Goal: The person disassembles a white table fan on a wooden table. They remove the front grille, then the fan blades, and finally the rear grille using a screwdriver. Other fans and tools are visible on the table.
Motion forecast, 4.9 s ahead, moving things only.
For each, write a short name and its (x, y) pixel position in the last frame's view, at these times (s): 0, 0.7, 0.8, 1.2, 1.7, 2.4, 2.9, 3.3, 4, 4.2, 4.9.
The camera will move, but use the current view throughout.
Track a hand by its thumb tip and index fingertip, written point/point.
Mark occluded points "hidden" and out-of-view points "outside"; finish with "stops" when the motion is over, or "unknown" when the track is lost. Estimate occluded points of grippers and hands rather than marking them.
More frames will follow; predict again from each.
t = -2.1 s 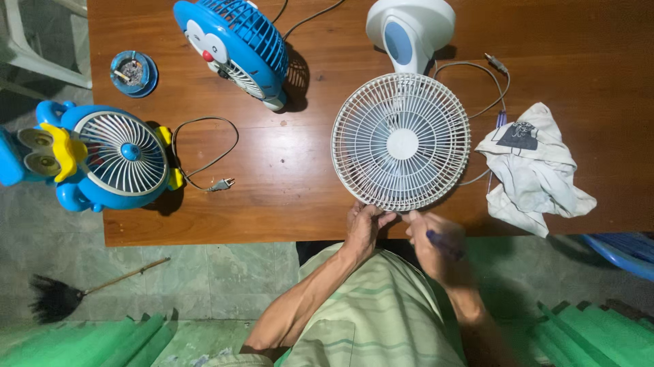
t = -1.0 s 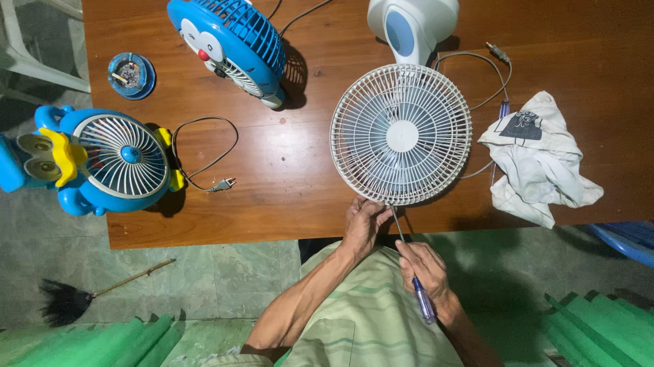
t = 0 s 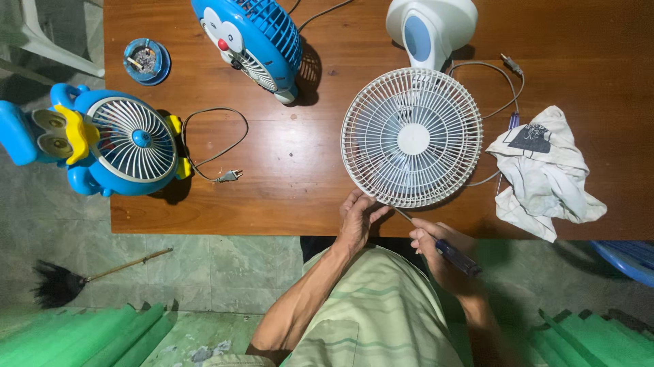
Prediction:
purple-handled screwdriver: (440, 245) (433, 238) (423, 256) (397, 278) (401, 288) (456, 280) (549, 233) (586, 178) (580, 158) (557, 167) (524, 171)
left hand: (370, 198)/(373, 186) (371, 196)/(372, 189) (370, 195)/(371, 189) (369, 199)/(368, 191) (373, 197)/(371, 190) (366, 196)/(365, 187) (412, 178)/(391, 154) (452, 160)/(439, 144) (411, 198)/(403, 204) (434, 204)/(430, 203) (446, 192)/(449, 186)
right hand: (422, 232)/(415, 220) (425, 240)/(423, 230) (416, 254)/(413, 244) (391, 279)/(390, 273) (390, 293)/(390, 283) (450, 289)/(454, 268) (543, 230)/(550, 222) (575, 182)/(584, 171) (572, 161)/(575, 151) (550, 171)/(551, 163) (516, 176)/(518, 173)

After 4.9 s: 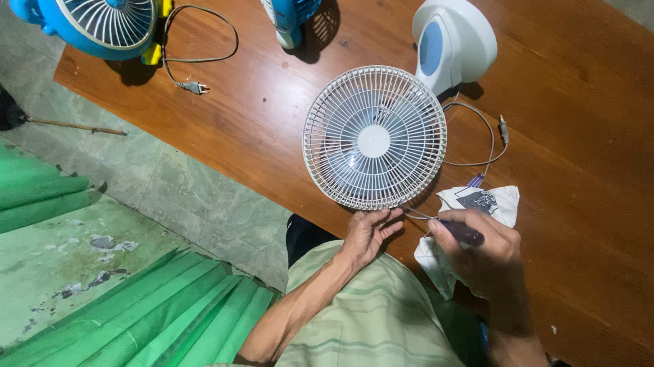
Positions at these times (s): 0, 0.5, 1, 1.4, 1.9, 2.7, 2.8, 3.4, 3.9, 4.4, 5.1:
purple-handled screwdriver: (442, 223) (428, 230) (447, 271) (435, 271) (454, 244) (526, 189) (529, 184) (514, 174) (470, 171) (471, 158) (523, 164)
left hand: (384, 210)/(390, 207) (385, 209)/(389, 206) (384, 208)/(389, 204) (383, 206)/(389, 203) (387, 206)/(392, 202) (453, 200)/(453, 194) (456, 198)/(456, 192) (455, 101)/(461, 92) (442, 134)/(434, 129) (425, 122)/(432, 125) (435, 129)/(430, 123)
right hand: (434, 224)/(437, 223) (415, 232)/(422, 223) (438, 265)/(442, 260) (434, 275)/(433, 262) (469, 246)/(455, 237) (518, 181)/(520, 174) (520, 180)/(523, 172) (504, 174)/(518, 161) (463, 173)/(468, 159) (464, 157)/(477, 154) (542, 160)/(510, 162)

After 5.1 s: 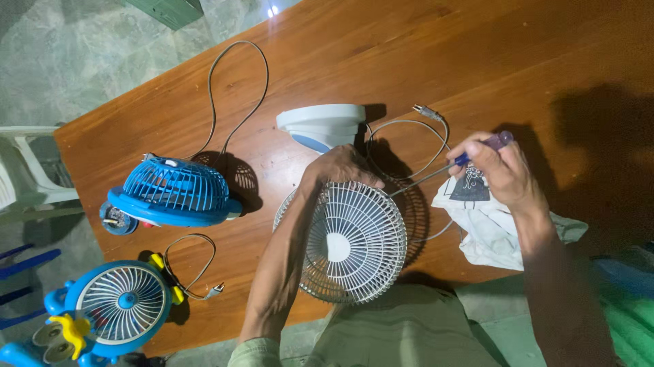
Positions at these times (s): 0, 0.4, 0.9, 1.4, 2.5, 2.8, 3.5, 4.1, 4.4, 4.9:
purple-handled screwdriver: (460, 160) (449, 191) (454, 236) (436, 245) (389, 274) (424, 224) (460, 172) (484, 150) (442, 147) (391, 147)
left hand: (378, 186)/(372, 177) (379, 189)/(374, 181) (379, 187)/(373, 174) (380, 185)/(373, 177) (379, 186)/(376, 174) (379, 186)/(371, 175) (376, 187)/(369, 176) (337, 169)/(331, 179) (311, 175)/(318, 181) (304, 179)/(313, 179)
right hand: (468, 151)/(451, 161) (458, 185)/(448, 186) (452, 235)/(455, 225) (434, 246)/(439, 236) (376, 271)/(389, 257) (414, 228)/(419, 216) (471, 158)/(458, 168) (492, 137)/(487, 147) (450, 136)/(448, 141) (380, 148)/(380, 145)

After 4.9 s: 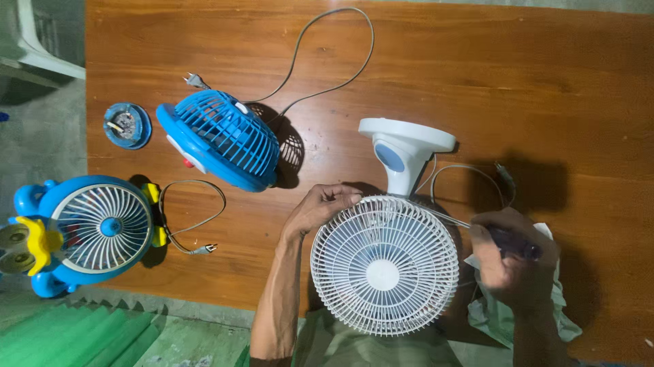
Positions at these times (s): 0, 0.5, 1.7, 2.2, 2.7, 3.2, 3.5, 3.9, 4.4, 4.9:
purple-handled screwdriver: (490, 233) (451, 260) (489, 180) (445, 238) (355, 257) (319, 264) (306, 244) (282, 175) (294, 169) (339, 312)
left hand: (356, 200)/(360, 198) (379, 198)/(381, 199) (351, 203)/(357, 200) (307, 248)/(315, 237) (303, 246)/(312, 236) (310, 239)/(317, 230) (309, 238)/(316, 231) (308, 239)/(315, 231) (306, 252)/(313, 241) (317, 301)/(319, 278)
right hand: (477, 227)/(477, 223) (438, 263)/(439, 252) (504, 164)/(488, 176) (451, 236)/(444, 230) (353, 260)/(348, 248) (314, 270)/(316, 262) (287, 251)/(303, 249) (266, 175)/(292, 177) (280, 167)/(296, 173) (336, 316)/(335, 307)

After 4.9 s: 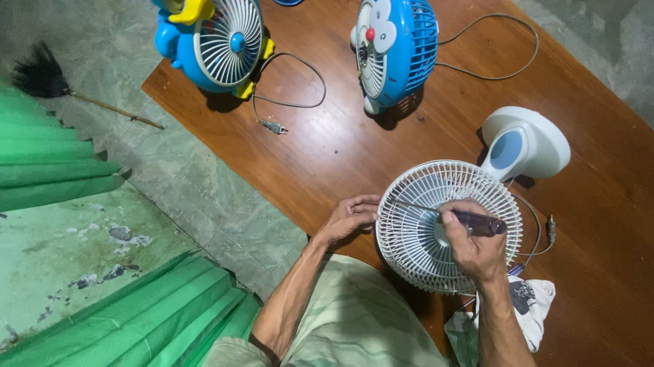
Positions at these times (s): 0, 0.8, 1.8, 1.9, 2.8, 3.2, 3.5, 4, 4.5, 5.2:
purple-handled screwdriver: (450, 214) (417, 227) (350, 167) (352, 165) (545, 259) (539, 263) (564, 277) (509, 226) (441, 205) (504, 240)
white front fan grille: (448, 231) (448, 231) (448, 231) (448, 231) (454, 226) (452, 226) (461, 228) (397, 203) (318, 174) (310, 162)
left hand: (376, 214)/(380, 200) (378, 220)/(376, 203) (375, 220)/(377, 207) (374, 220)/(376, 206) (405, 209)/(392, 190) (413, 215)/(396, 193) (416, 209)/(400, 192) (338, 182)/(344, 181) (277, 196)/(293, 184) (275, 188)/(287, 184)
right hand: (449, 214)/(441, 211) (412, 228)/(410, 225) (344, 176)/(361, 176) (347, 174)/(364, 173) (540, 258)/(523, 264) (532, 257)/(519, 270) (555, 274)/(535, 273) (501, 227)/(486, 237) (446, 201)/(422, 198) (506, 239)/(488, 230)

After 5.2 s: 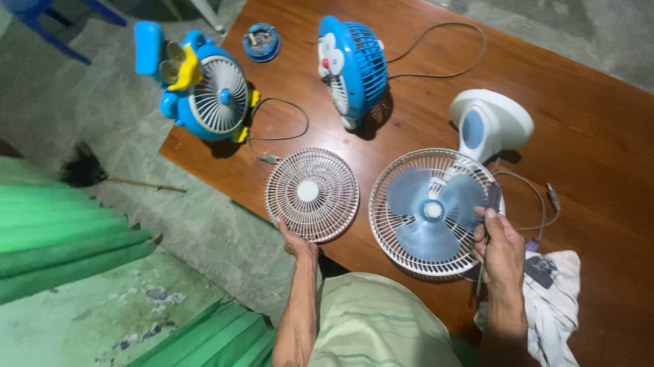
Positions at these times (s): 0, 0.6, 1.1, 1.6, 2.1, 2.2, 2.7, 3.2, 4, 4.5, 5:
purple-handled screwdriver: (490, 216) (490, 227) (500, 242) (509, 248) (480, 244) (479, 244) (482, 242) (484, 242) (485, 240) (483, 237) (478, 236)
white front fan grille: (308, 192) (326, 177) (333, 179) stops
left hand: (278, 219)/(290, 215) (300, 203)/(310, 215) (388, 206)/(378, 188) (446, 221)/(452, 204) (440, 220)/(447, 206) (435, 223)/(447, 205) (442, 222)/(448, 201) (436, 220)/(452, 207) (438, 224)/(438, 204) (439, 225)/(453, 204) (440, 218)/(440, 203)
right hand: (491, 214)/(475, 211) (482, 227)/(473, 229) (489, 239)/(491, 240) (500, 244)/(516, 243) (473, 241)/(471, 246) (473, 241)/(471, 245) (475, 238)/(472, 244) (477, 237)/(475, 244) (478, 237)/(474, 244) (474, 233)/(472, 241) (471, 233)/(466, 244)

